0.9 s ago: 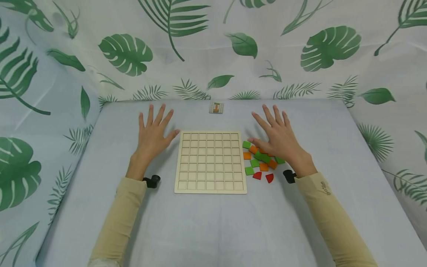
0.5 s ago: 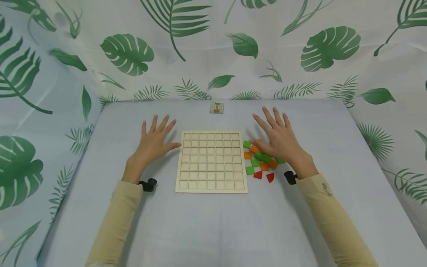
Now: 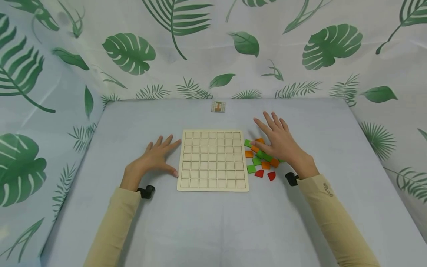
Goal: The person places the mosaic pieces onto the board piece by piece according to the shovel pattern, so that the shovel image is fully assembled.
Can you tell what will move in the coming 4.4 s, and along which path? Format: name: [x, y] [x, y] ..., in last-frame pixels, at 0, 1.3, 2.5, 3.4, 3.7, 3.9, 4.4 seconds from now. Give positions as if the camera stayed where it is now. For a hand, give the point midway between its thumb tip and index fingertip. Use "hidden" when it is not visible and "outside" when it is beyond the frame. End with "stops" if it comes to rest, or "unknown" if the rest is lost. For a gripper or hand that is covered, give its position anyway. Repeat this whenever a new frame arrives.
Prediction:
wooden grid board: [213, 160] [214, 158] [217, 149] stops
green square tile: [248, 143] [248, 143] [252, 139] [252, 139] [250, 137] [247, 135] [242, 128]
left hand: [186, 156] [189, 162] [193, 151] [195, 146] unknown
right hand: [261, 132] [258, 143] [257, 141] [256, 137] [256, 135] [256, 133] [250, 129]

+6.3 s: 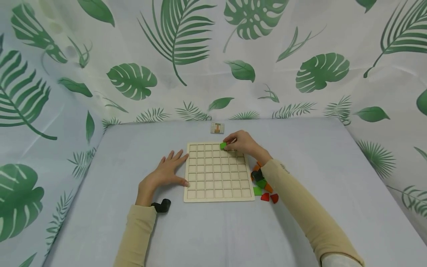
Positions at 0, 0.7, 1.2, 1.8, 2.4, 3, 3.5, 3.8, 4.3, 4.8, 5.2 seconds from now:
right hand: [231, 145] [232, 146] [237, 146] [247, 152] [259, 162] [267, 171] [269, 174] stops

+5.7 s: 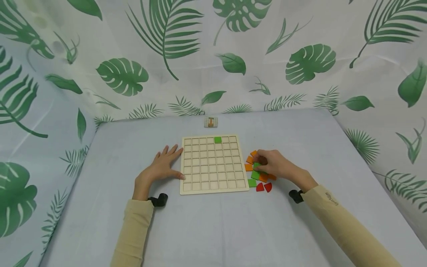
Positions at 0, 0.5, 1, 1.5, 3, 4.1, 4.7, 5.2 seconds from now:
green square tile: [257, 166] [254, 163] [245, 157] [237, 152] [217, 139] [210, 139] stops
right hand: [261, 166] [260, 161] [254, 156] [245, 151] [226, 138] [218, 138] stops

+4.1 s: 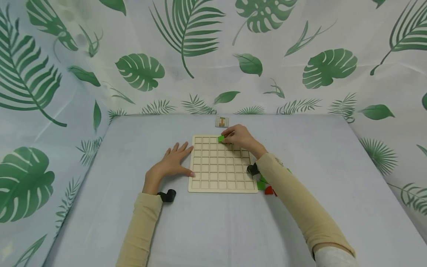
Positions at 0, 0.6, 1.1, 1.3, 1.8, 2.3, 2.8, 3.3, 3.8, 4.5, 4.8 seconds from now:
right hand: [229, 138] [227, 139] [227, 139] [229, 138] [233, 139] [240, 145] [250, 151] [262, 158] [276, 168] [280, 173] [279, 173]

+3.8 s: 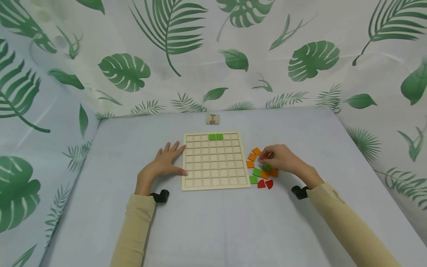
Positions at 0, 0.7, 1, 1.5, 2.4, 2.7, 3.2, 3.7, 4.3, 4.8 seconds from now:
green square tile: [267, 167] [266, 167] [265, 166] [262, 162] [249, 152] [245, 150] [236, 145] [228, 143] [221, 139] [216, 138]
right hand: [267, 162] [271, 166] [270, 166] [267, 160] [259, 152] [254, 149] [244, 145] [236, 142] [229, 138] [225, 137]

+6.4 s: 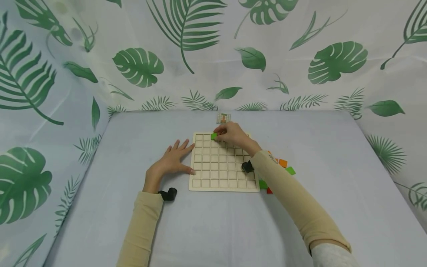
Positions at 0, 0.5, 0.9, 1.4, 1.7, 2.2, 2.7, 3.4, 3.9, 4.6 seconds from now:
right hand: [221, 135] [222, 136] [222, 137] [227, 138] [232, 140] [240, 147] [252, 153] [263, 163] [269, 169] [273, 174]

